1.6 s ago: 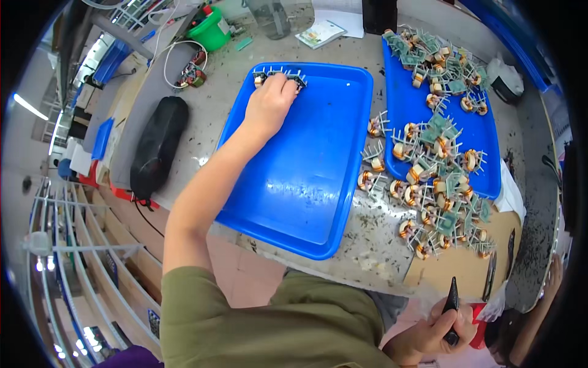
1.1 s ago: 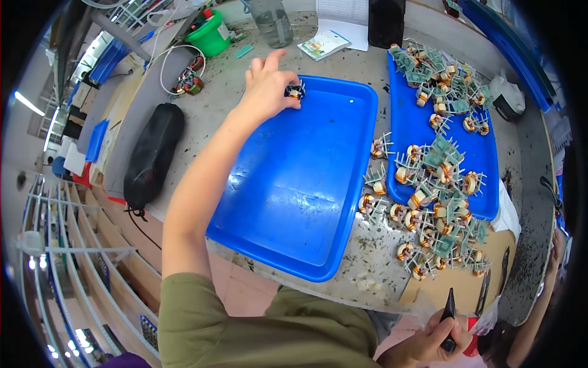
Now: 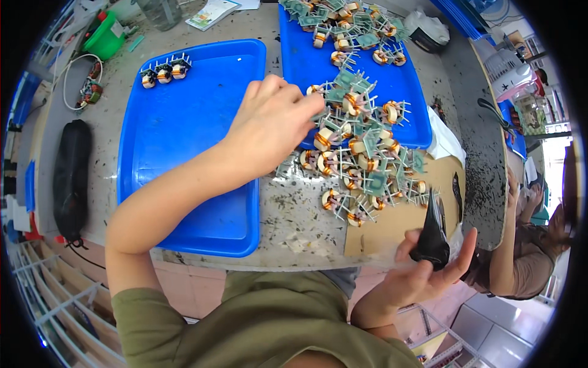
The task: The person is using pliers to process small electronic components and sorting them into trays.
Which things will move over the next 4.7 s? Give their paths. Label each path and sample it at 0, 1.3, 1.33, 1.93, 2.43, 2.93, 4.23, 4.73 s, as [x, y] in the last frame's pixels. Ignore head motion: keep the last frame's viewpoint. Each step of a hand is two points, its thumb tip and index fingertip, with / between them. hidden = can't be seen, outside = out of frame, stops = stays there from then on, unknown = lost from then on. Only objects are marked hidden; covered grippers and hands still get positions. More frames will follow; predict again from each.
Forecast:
black cone-shaped glue bag: [431, 237] [375, 272] [375, 272] [375, 273] [375, 279] [380, 279] [370, 279] [366, 278]
copper coil component on green board: hidden [353, 225] [353, 226] [350, 230] [353, 237] stops
left hand: [307, 119]/[314, 106] [343, 257]/[329, 218] [343, 257]/[330, 218] [343, 262]/[333, 222] [347, 266]/[332, 226] [345, 269]/[333, 227] [338, 250]/[350, 221] [338, 248]/[352, 222]
right hand: [433, 261]/[471, 228] [343, 287]/[384, 278] [343, 286]/[383, 278] [347, 281]/[380, 277] [351, 289]/[382, 287] [356, 292]/[388, 290] [336, 294]/[378, 294] [336, 294]/[376, 294]

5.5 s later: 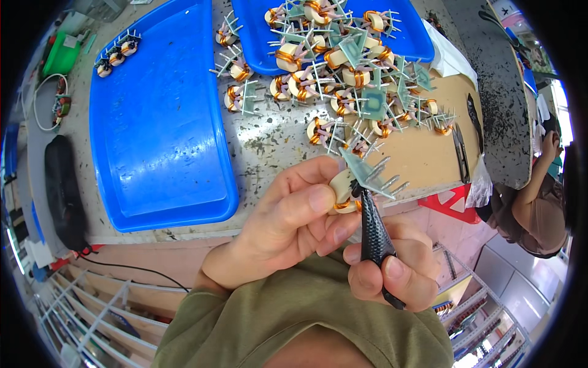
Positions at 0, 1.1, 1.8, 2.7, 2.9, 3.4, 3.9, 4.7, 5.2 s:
black cone-shaped glue bag: [375, 239] [376, 244] [383, 241] [382, 241] [385, 242] [379, 247] [389, 245] stops
left hand: [296, 190]/[350, 170] [314, 186]/[362, 178] [314, 187]/[354, 178] [322, 191]/[351, 187] [323, 198]/[355, 172] [325, 200]/[349, 177] [321, 196]/[363, 184] [324, 205]/[349, 184] [327, 217]/[343, 174]
right hand: [330, 267]/[388, 269] [332, 270]/[386, 270] [342, 261]/[393, 266] [348, 264]/[396, 266] [350, 263]/[396, 267] [352, 267]/[395, 269] [358, 267]/[402, 269] [360, 263]/[402, 268] [365, 260]/[409, 267]

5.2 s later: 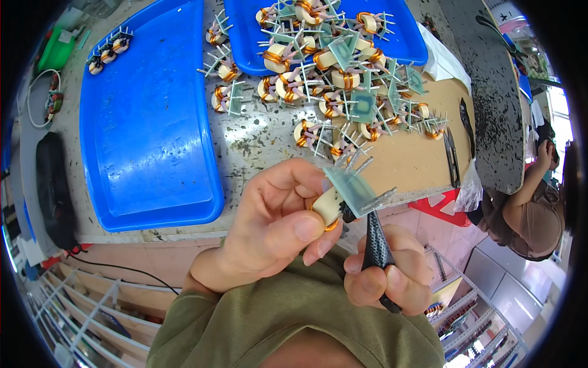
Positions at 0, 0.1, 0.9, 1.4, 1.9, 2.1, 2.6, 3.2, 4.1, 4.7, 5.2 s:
black cone-shaped glue bag: [378, 253] [382, 252] [433, 191] [424, 188] [403, 258] [378, 246] [383, 249] [375, 254] [381, 253] [380, 259] [387, 263]
copper coil component on green board: [340, 198] [341, 197] [363, 190] [364, 192] [344, 177] [345, 181] [348, 191] [346, 197] [353, 198] [346, 202] [350, 205]
left hand: [309, 222]/[327, 179] [306, 220]/[332, 188] [321, 165]/[364, 197] [355, 225]/[338, 175] [343, 209]/[312, 164] [339, 207]/[311, 176] [343, 216]/[321, 195] [346, 229]/[314, 185] [351, 250]/[329, 181] [352, 253]/[316, 190] [351, 254]/[317, 194]
right hand: [349, 265]/[394, 273] [354, 268]/[397, 275] [424, 220]/[448, 193] [418, 205]/[437, 190] [354, 276]/[416, 267] [332, 275]/[396, 264] [340, 275]/[393, 269] [339, 279]/[389, 274] [348, 277]/[393, 274] [357, 278]/[397, 281] [359, 282]/[397, 283]

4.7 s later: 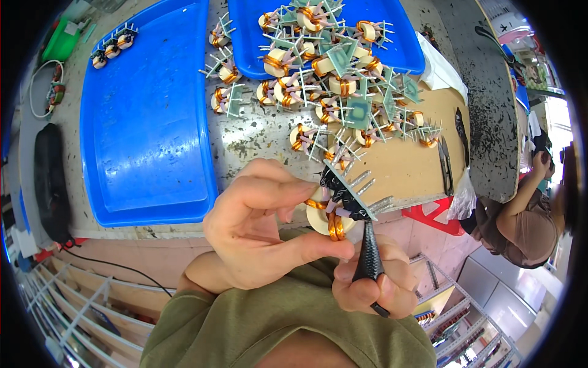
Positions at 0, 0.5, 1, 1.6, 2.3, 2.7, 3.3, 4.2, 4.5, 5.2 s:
black cone-shaped glue bag: [369, 261] [376, 265] [360, 256] [353, 237] [358, 238] [355, 248] [362, 246] [370, 251] [361, 248] [361, 252]
copper coil component on green board: [336, 204] [340, 208] [347, 196] [339, 183] [344, 186] stops
left hand: [342, 255]/[307, 191] [340, 255]/[307, 195] [329, 228]/[328, 191] [323, 202]/[342, 171] [323, 200]/[347, 180] [320, 196]/[348, 195] [315, 201]/[346, 196] [317, 201]/[346, 187] [316, 212]/[339, 181] [312, 203]/[347, 194]
right hand: [347, 279]/[386, 283] [348, 283]/[386, 285] [325, 272]/[372, 278] [319, 255]/[366, 258] [323, 262]/[370, 264] [323, 266]/[370, 269] [328, 262]/[372, 267] [335, 265]/[379, 272] [330, 263]/[371, 271] [332, 266]/[372, 275]

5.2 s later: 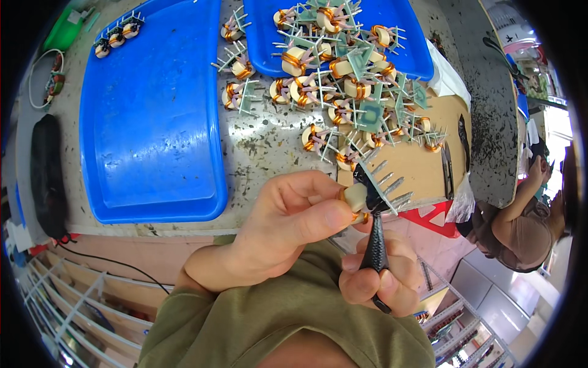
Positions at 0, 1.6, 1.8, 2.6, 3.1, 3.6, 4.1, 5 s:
black cone-shaped glue bag: [375, 254] [381, 262] [376, 260] [430, 184] [451, 199] [375, 242] [375, 239] [407, 250]
copper coil component on green board: [364, 191] [355, 200] [354, 196] [371, 194] [352, 184] [340, 180] [344, 181] [349, 171]
left hand: [338, 207]/[359, 196] [328, 225]/[347, 203] [327, 216]/[348, 204] [351, 222]/[345, 176] [348, 215]/[326, 163] [343, 213]/[304, 166] [348, 231]/[305, 163] [338, 205]/[313, 148]
right hand: [346, 267]/[386, 276] [355, 272]/[394, 283] [351, 270]/[392, 277] [403, 183]/[438, 181] [487, 264]/[468, 199] [329, 264]/[392, 264] [334, 264]/[390, 261] [382, 299]/[419, 264]

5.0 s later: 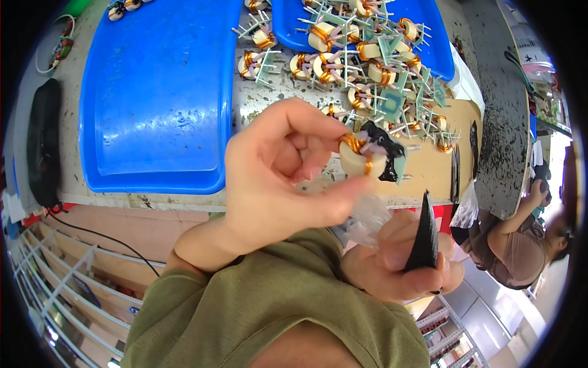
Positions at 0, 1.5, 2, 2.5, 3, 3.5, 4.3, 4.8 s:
black cone-shaped glue bag: [424, 244] [381, 237] [384, 241] [377, 241] [381, 248] [380, 236] [389, 238] [385, 238]
copper coil component on green board: [371, 153] [378, 164] [379, 166] [380, 165] [373, 161] [367, 159] [374, 169] [372, 169]
left hand: [356, 188]/[334, 124] [349, 197]/[356, 181] [352, 194]/[356, 182] [350, 195]/[359, 181] [346, 194]/[350, 159] [340, 159]/[356, 179] [349, 185]/[365, 168] [349, 182]/[369, 173]
right hand: [394, 294]/[435, 259] [338, 257]/[395, 260] [343, 260]/[396, 263] [332, 263]/[387, 263] [350, 274]/[401, 265] [336, 256]/[398, 259] [344, 256]/[400, 260] [348, 255]/[401, 261]

